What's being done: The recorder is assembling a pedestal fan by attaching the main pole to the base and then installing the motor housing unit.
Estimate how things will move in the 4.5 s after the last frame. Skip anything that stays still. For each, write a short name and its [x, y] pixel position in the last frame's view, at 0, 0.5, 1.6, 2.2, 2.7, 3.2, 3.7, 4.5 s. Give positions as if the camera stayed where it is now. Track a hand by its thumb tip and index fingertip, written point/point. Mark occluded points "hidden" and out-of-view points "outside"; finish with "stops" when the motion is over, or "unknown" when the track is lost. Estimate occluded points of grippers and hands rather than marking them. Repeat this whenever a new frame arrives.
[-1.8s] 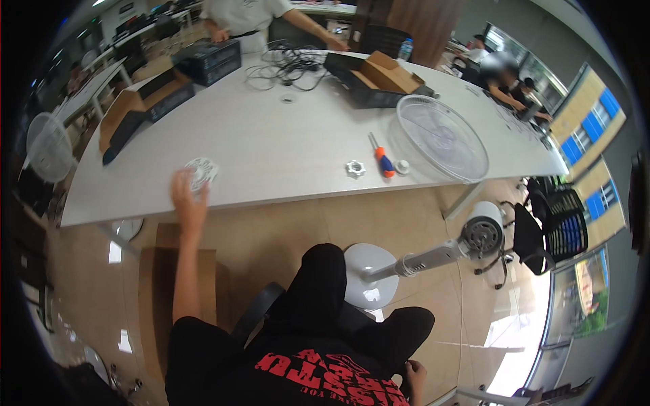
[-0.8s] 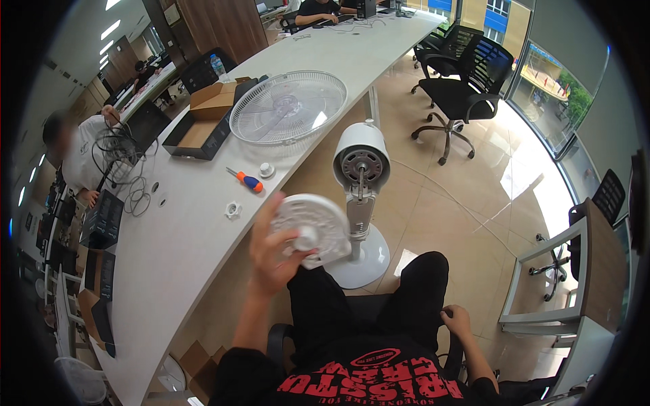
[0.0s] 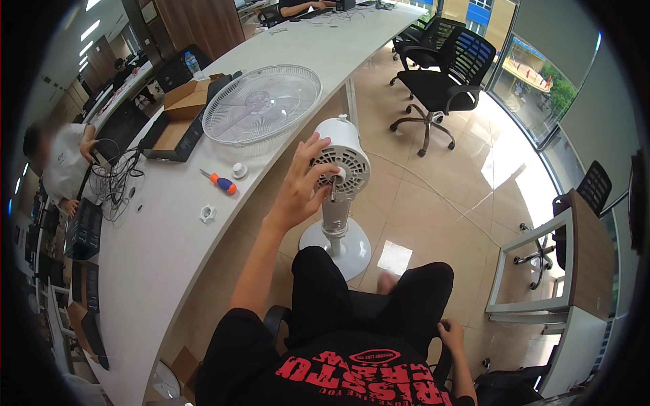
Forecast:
white pedestal fan stand with motor: [336, 213] [336, 213] [330, 212] [334, 211] [336, 211] [340, 202] [343, 199] [338, 205]
left hand: [327, 188]/[335, 171] [330, 186]/[328, 164] [325, 188]/[311, 148] [337, 153]/[339, 131] [332, 159]/[329, 139] [342, 161]/[334, 145] [335, 161]/[328, 145] [332, 176]/[315, 146]
right hand: [439, 325]/[442, 323] [422, 243]/[423, 230] [340, 159]/[330, 149] [358, 151]/[348, 138] [357, 148]/[343, 139] [365, 143]/[350, 134] [373, 137]/[355, 128] [378, 155]/[360, 141]

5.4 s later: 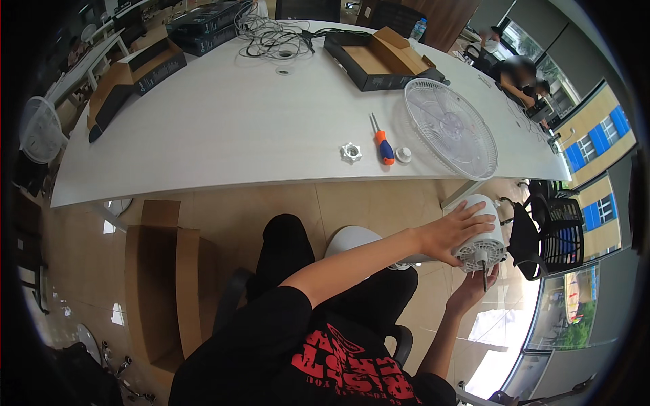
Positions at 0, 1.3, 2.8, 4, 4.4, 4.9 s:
round white vented motor cover: [480, 255] [464, 240] [469, 238] [478, 249] [484, 252] [485, 250]
white pedestal fan stand with motor: [427, 258] [437, 259] [451, 271] [443, 259] [440, 254] [433, 253]
left hand: [458, 268]/[491, 228] [450, 257]/[478, 201] [482, 225]/[493, 213] [484, 219]/[489, 215] [488, 226]/[492, 214] [489, 226]/[494, 214]
right hand: [487, 274]/[493, 260] [444, 253]/[450, 235] [488, 237]/[489, 221] [450, 249]/[500, 244] [457, 258]/[505, 244] [483, 265]/[506, 242]

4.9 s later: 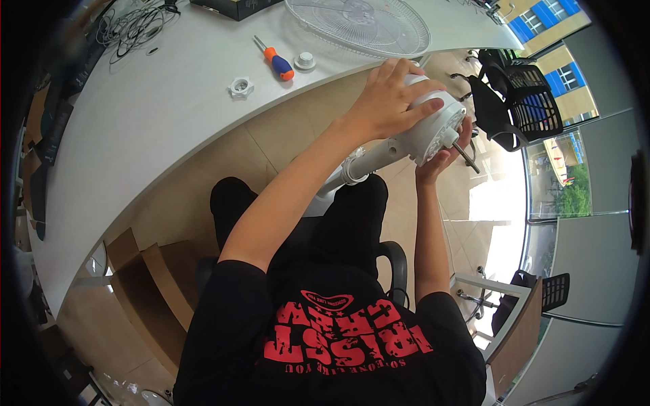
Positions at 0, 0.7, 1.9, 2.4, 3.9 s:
round white vented motor cover: [444, 135] [445, 137] [421, 134] [419, 127] [409, 119]
white pedestal fan stand with motor: [378, 157] [376, 156] [376, 159] [385, 158] [401, 165]
left hand: [437, 105]/[439, 88] [437, 108]/[440, 90] [408, 129]/[423, 84] [414, 118]/[428, 82] [419, 102]/[429, 83]
right hand: [447, 155]/[469, 118] [410, 158]/[445, 137] [385, 154]/[442, 138] [415, 147]/[420, 128] [402, 138]/[398, 114]

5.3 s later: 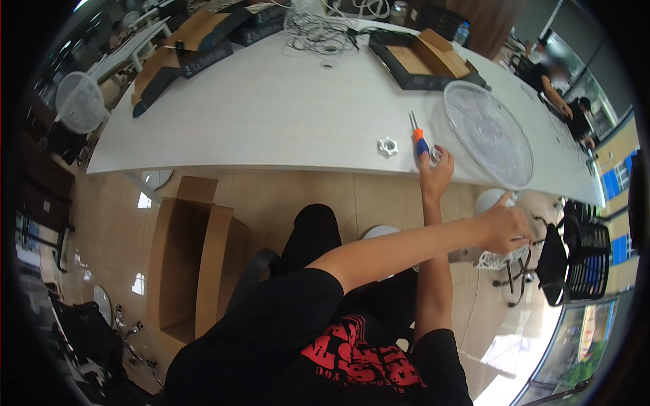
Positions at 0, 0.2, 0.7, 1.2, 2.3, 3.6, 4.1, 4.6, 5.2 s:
white pedestal fan stand with motor: [459, 255] [464, 254] [465, 255] [466, 255] [468, 256] [462, 258] [470, 269] [480, 280] [482, 282]
orange and blue screwdriver: [419, 140] [419, 140] [424, 138] [429, 144] [435, 140] [439, 145] [421, 174] [434, 249] [497, 336]
left hand: [523, 244]/[524, 247] [523, 243]/[524, 246] [522, 244]/[522, 246] [523, 243]/[524, 244] [522, 242]/[524, 242] [522, 240]/[521, 240] [519, 233]/[518, 236] [520, 232]/[521, 232] [522, 227]/[522, 228]
right hand: [424, 155]/[433, 147] [420, 149]/[429, 140] [443, 136]/[439, 136] [449, 139]/[444, 141] [452, 134]/[456, 132] [459, 144]/[458, 143] [436, 174]/[439, 170] [440, 252]/[451, 241] [489, 348]/[506, 338]

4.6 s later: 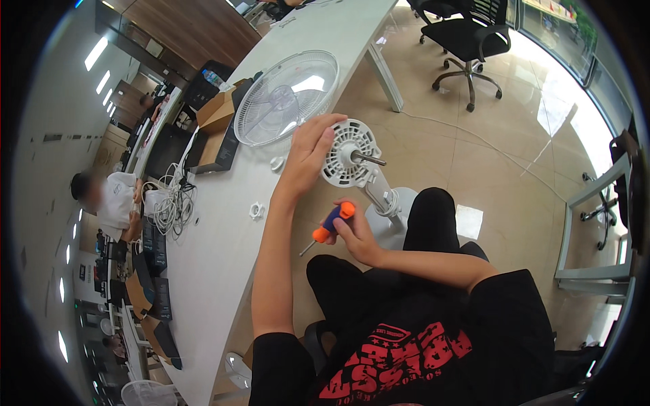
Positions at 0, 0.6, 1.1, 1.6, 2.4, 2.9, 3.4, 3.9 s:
orange and blue screwdriver: [328, 227] [429, 207] [447, 193] [459, 181] [455, 177] [460, 173] [436, 144] [421, 135]
left hand: [332, 130]/[342, 121] [328, 126]/[338, 118] [333, 123]/[340, 115] [374, 190]/[342, 133] [355, 166]/[330, 124] [349, 172]/[327, 127] [348, 167]/[328, 132] [370, 175]/[330, 131]
right hand: [335, 221]/[334, 202] [450, 216]/[456, 180] [486, 201]/[484, 161] [506, 191]/[499, 152] [499, 185]/[491, 148] [503, 180]/[498, 145] [481, 146]/[474, 118] [457, 133]/[452, 114]

